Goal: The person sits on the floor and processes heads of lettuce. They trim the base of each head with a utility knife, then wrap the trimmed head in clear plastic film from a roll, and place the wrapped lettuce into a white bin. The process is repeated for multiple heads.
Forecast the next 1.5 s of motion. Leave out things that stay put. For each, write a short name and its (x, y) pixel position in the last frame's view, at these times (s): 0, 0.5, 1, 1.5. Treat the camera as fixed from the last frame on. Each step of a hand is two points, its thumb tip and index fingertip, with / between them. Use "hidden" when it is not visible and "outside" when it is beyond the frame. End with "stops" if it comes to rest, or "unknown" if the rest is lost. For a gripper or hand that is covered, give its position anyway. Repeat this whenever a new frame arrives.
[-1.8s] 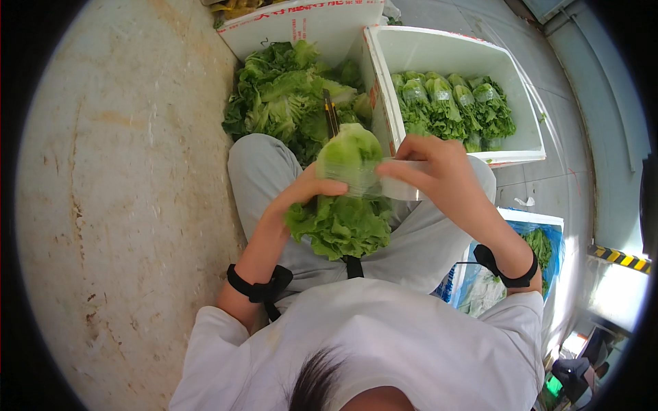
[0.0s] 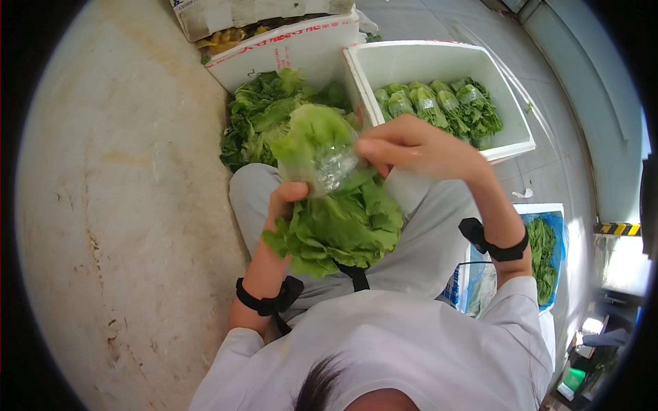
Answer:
film-wrapped lettuce head: (329, 190) (331, 160) (404, 76) (429, 114)
roll of clear plastic film: (407, 188) (448, 146) (498, 146) (497, 155)
left hand: (300, 179)/(345, 143) (321, 126)/(353, 118) (437, 68)/(412, 56) (422, 154)/(431, 156)
right hand: (374, 128)/(383, 156) (441, 95)/(433, 115) (508, 122)/(500, 127) (507, 135)/(501, 140)

